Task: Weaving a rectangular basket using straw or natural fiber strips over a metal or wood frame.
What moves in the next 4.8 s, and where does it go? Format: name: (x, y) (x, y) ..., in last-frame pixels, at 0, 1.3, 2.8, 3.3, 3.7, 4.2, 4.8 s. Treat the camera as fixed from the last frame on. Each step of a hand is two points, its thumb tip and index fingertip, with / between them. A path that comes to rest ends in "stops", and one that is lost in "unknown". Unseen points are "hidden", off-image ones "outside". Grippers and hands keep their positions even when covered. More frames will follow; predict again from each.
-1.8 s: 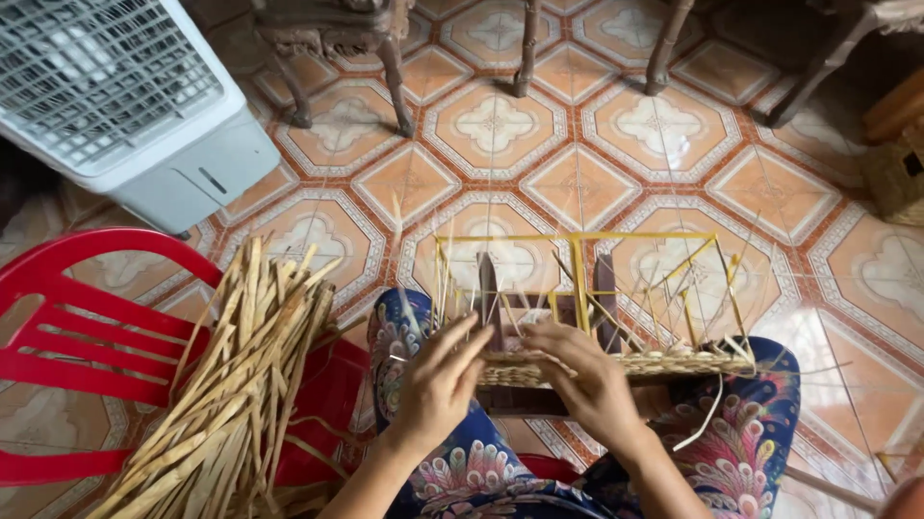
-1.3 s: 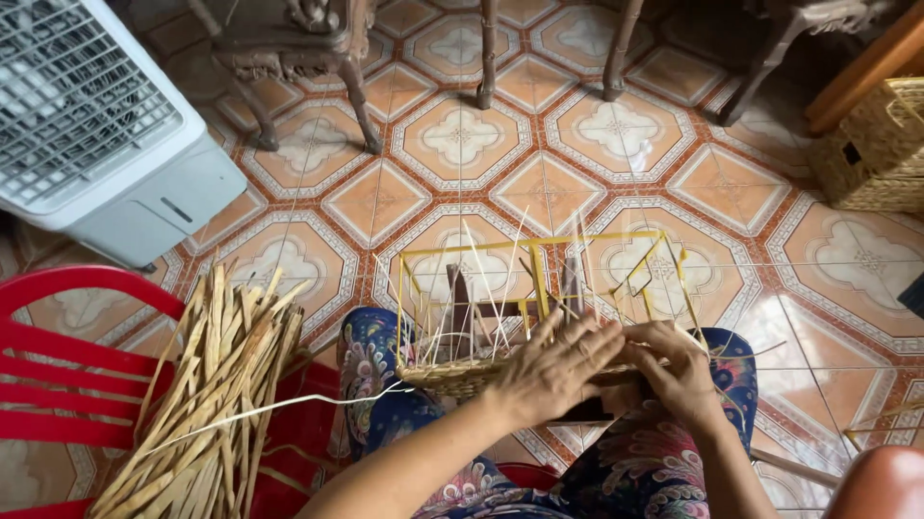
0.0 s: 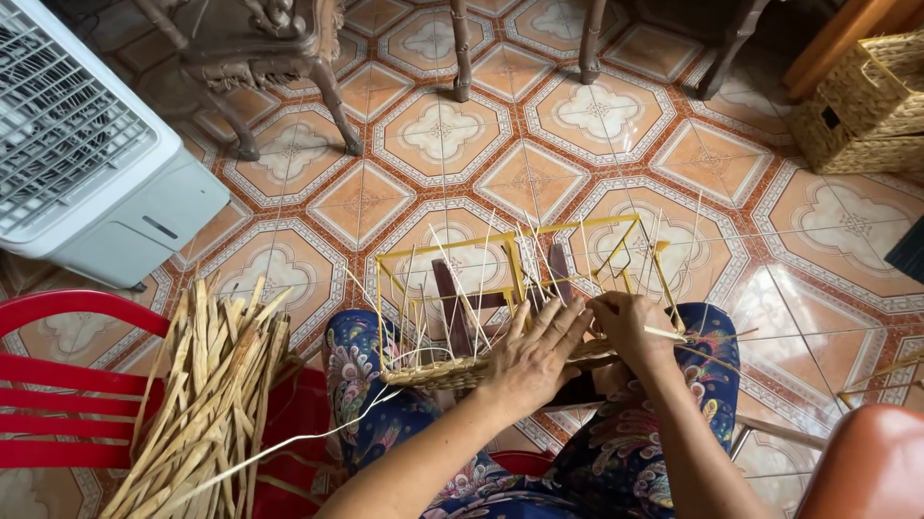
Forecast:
yellow wire basket frame with partly woven straw: (523, 303) (478, 278) (589, 146) (569, 313) (529, 309) (547, 318) (543, 317)
left hand: (561, 363)/(584, 313) (555, 292)/(556, 276) (455, 221)/(456, 213) (494, 373)/(500, 377) (459, 426)/(469, 429) (408, 338)/(415, 333) (435, 365)/(449, 361)
right hand: (592, 303)/(597, 303) (627, 255)/(616, 250) (537, 238)/(524, 219) (469, 367)/(463, 345) (472, 392)/(451, 350) (533, 387)/(522, 368) (502, 401)/(503, 339)

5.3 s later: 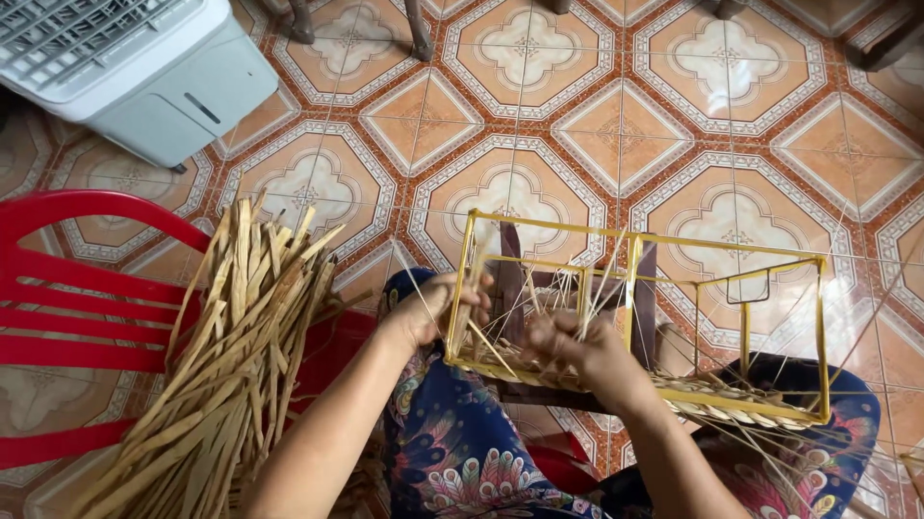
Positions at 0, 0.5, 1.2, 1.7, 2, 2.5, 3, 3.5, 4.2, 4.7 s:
left hand: (480, 305)/(493, 294) (445, 379)/(452, 346) (506, 322)/(504, 328) (534, 346)/(517, 357) (541, 341)/(530, 347) (564, 354)/(565, 357) (561, 328)/(556, 331) (584, 373)/(565, 359) (548, 370)/(554, 353) (568, 380)/(560, 367)
right hand: (531, 346)/(523, 354) (509, 400)/(507, 372) (536, 295)/(541, 309) (542, 289)/(538, 297) (555, 283)/(549, 290) (574, 342)/(569, 341) (583, 319)/(592, 314) (578, 271)/(579, 285) (513, 378)/(481, 331) (599, 378)/(598, 357)

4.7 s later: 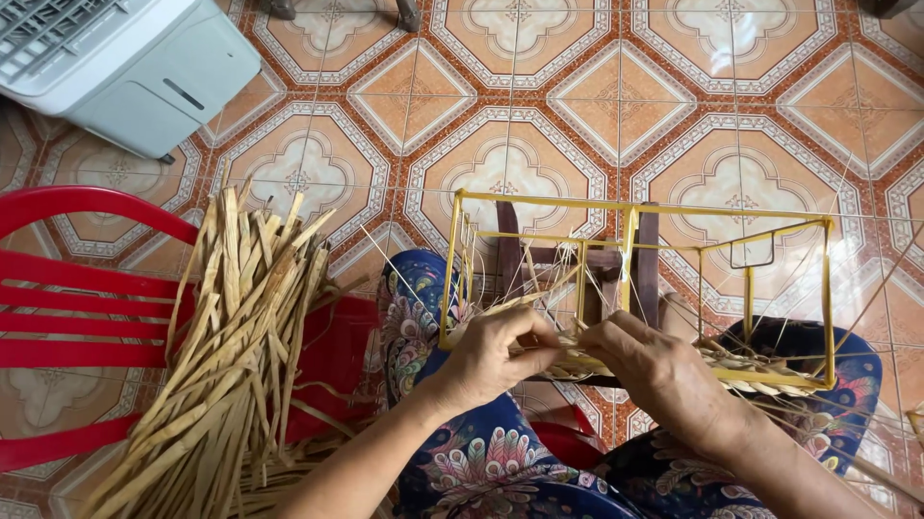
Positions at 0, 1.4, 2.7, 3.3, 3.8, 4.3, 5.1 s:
yellow wire basket frame with partly woven straw: (632, 293) (629, 297) (623, 295) (636, 279) (616, 284) stops
left hand: (560, 361)/(552, 348) (570, 377)/(564, 365) (476, 354)/(475, 328) (689, 402)/(691, 354) (653, 321)/(651, 321) (654, 338)/(655, 322) (692, 357)/(690, 357)
right hand: (592, 358)/(590, 337) (618, 383)/(630, 376) (570, 347)/(581, 328) (703, 416)/(723, 378) (693, 313)/(691, 310) (684, 308)/(686, 308) (708, 355)/(702, 357)

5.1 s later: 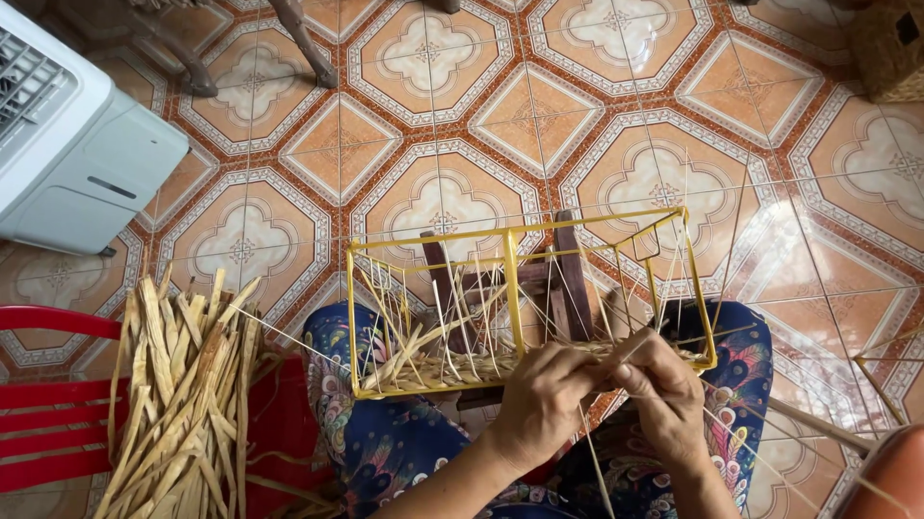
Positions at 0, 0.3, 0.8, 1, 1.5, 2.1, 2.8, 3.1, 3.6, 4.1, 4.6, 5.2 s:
yellow wire basket frame with partly woven straw: (523, 306) (522, 312) (527, 322) (527, 324) (529, 321) (526, 322) (529, 323) (528, 322) (525, 321) stops
left hand: (604, 372)/(602, 372) (594, 389)/(607, 388) (613, 412)/(613, 404) (616, 412)/(607, 406) (579, 373)/(579, 358) (578, 376)/(576, 371) (570, 326)/(570, 321) (614, 397)/(594, 368) (618, 337)/(632, 339) (615, 343)/(616, 342) (648, 375)/(640, 366) (633, 337)/(645, 343)
right hand: (616, 368)/(613, 371) (619, 389)/(621, 394) (621, 415)/(616, 411) (616, 402)/(612, 404) (595, 309)/(597, 312) (624, 324)/(614, 328) (613, 361)/(598, 347) (613, 311)/(610, 321) (652, 496)/(647, 481) (626, 299)/(627, 282) (620, 258)/(623, 275) (640, 295)/(630, 288)

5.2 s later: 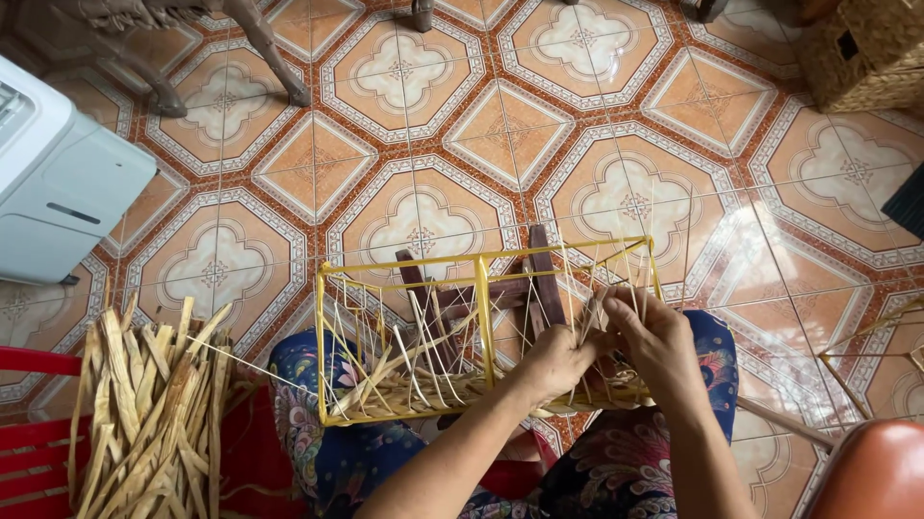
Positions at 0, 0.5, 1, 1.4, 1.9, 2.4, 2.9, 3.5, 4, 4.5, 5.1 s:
yellow wire basket frame with partly woven straw: (491, 333) (491, 333) (489, 330) (491, 320) (490, 325) (489, 328) (495, 326) (490, 325) (489, 323) (487, 319) (489, 309)
left hand: (604, 345)/(616, 349) (624, 386)/(615, 371) (616, 357)/(630, 366) (629, 379)/(630, 375) (612, 408)/(614, 395) (625, 408)/(625, 396) (632, 399)/(624, 388) (625, 400)/(610, 381) (617, 388)/(601, 378) (614, 340)/(600, 361) (607, 286)/(612, 309)
right hand: (608, 303)/(599, 296) (606, 262)/(584, 274) (708, 354)/(696, 293) (569, 402)/(565, 361) (582, 365)/(583, 383) (645, 405)/(606, 372) (667, 391)/(661, 377) (652, 401)/(648, 381) (663, 403)/(679, 410) (670, 385)/(658, 397) (664, 404)/(650, 401)

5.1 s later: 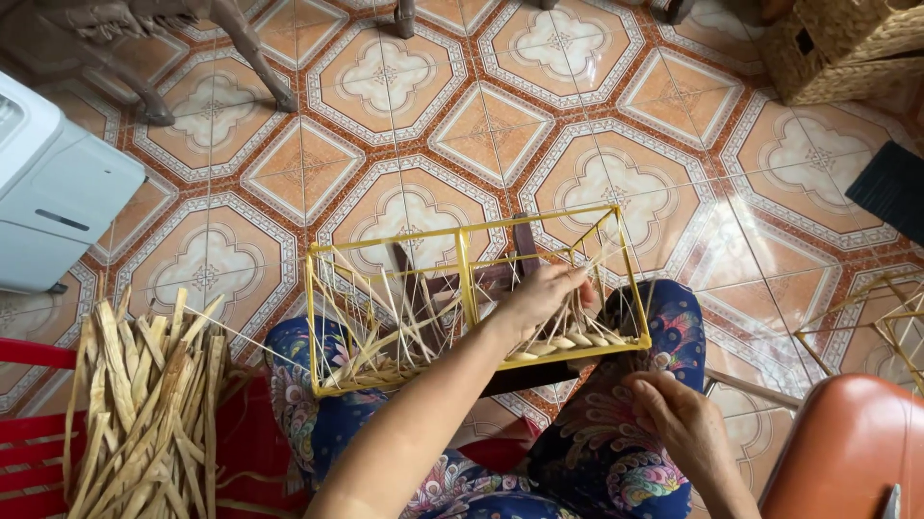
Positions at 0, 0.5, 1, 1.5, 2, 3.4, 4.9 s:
yellow wire basket frame with partly woven straw: (474, 300) (474, 298) (474, 303) (473, 306) (472, 307) (471, 304) (486, 318)
left hand: (585, 274)/(590, 296) (530, 337)/(516, 279) (530, 374)/(520, 367) (533, 374)/(524, 367) (547, 383)/(534, 337) (554, 371)/(539, 362) (347, 398)/(342, 389)
right hand: (642, 384)/(629, 383) (644, 360)/(649, 335) (629, 352)/(625, 346) (607, 351)/(603, 349) (641, 348)/(633, 339) (610, 360)/(601, 354) (486, 378)/(482, 366)

